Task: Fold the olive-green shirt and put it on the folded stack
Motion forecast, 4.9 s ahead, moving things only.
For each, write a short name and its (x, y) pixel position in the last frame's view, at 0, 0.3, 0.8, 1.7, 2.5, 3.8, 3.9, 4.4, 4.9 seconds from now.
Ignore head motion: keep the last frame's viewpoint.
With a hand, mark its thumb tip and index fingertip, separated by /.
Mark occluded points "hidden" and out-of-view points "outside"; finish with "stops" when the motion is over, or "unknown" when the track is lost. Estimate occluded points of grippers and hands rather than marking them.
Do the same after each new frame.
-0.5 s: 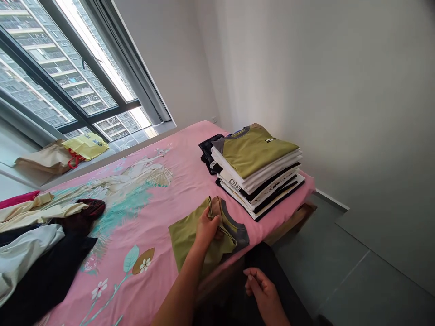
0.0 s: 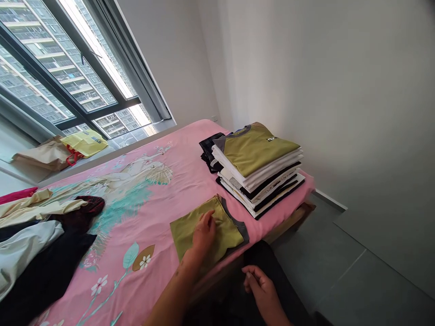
olive-green shirt with gray collar: (208, 232) (208, 233) (206, 240) (195, 243) (203, 245) (187, 254) (161, 242) (148, 246) (159, 283)
left hand: (215, 218)/(216, 211) (227, 238)/(224, 218) (186, 289)/(188, 273) (187, 271)/(194, 254) (185, 235)/(177, 223) (162, 277)/(167, 266) (133, 263)/(140, 254) (133, 282)/(143, 271) outside
right hand: (247, 271)/(242, 272) (247, 271)/(243, 271) (246, 250)/(239, 244) (219, 247)/(209, 239) (202, 224)/(209, 207) (169, 224)/(168, 224) (160, 207)/(158, 206) (181, 229)/(177, 232) (202, 273)/(192, 275)

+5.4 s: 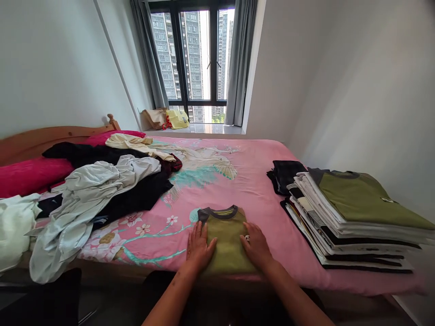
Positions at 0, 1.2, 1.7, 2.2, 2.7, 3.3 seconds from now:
olive-green shirt with gray collar: (226, 240) (228, 259) (228, 262) (229, 252) (325, 194) (369, 179)
left hand: (213, 238)/(206, 224) (206, 291)/(208, 300) (208, 275)/(213, 264) (212, 253)/(213, 248) (306, 183)/(293, 171) (357, 172)/(344, 165)
right hand: (242, 236)/(243, 225) (263, 283)/(259, 285) (256, 267)/(249, 263) (258, 245)/(247, 242) unknown

